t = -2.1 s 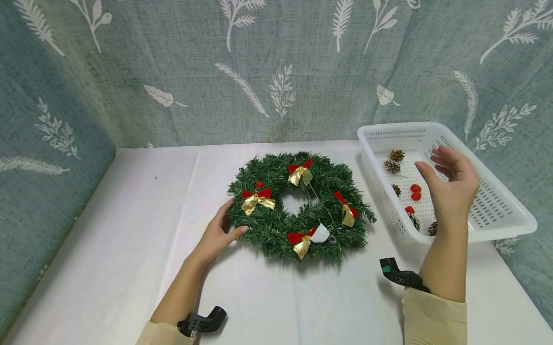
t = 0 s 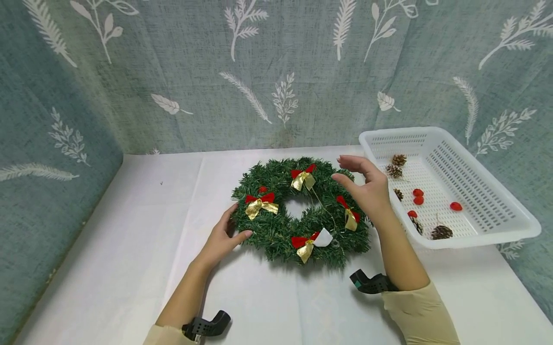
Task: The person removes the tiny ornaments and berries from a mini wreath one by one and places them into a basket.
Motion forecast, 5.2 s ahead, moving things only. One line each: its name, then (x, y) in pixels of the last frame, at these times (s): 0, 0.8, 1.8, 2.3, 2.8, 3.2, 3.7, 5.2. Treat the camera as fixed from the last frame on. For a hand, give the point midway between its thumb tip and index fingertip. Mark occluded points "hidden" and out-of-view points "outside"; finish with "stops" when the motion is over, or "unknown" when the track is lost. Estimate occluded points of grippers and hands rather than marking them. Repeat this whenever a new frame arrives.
right hand: (330, 168) (294, 177) (258, 181) (250, 182) (250, 180) (253, 181) (252, 183) (254, 188)

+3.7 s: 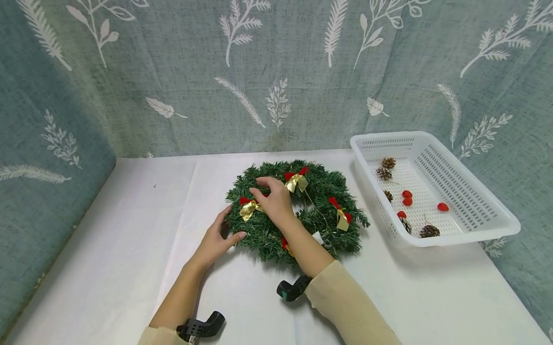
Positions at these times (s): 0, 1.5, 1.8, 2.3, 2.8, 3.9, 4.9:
small red berry ornament: hidden (256, 193) (256, 193) (256, 193) (256, 191) (261, 186) (269, 182)
right hand: (247, 185) (249, 190) (248, 192) (249, 193) (248, 191) (251, 186) (261, 183)

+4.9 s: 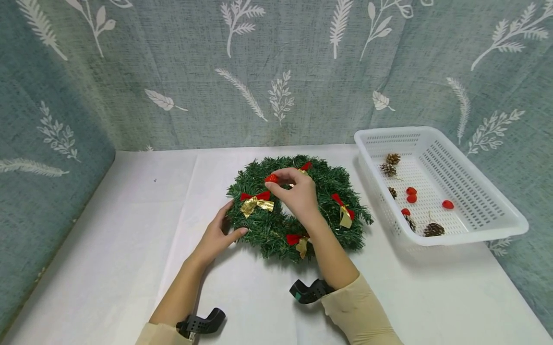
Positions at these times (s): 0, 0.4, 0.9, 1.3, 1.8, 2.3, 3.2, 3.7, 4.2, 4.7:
small red berry ornament: (271, 179) (291, 172) (311, 166) (328, 161) (359, 158) (387, 160) (419, 173) hidden hidden hidden
right hand: (263, 179) (281, 173) (303, 166) (319, 161) (349, 158) (377, 160) (408, 171) (411, 168) (402, 157) (374, 152)

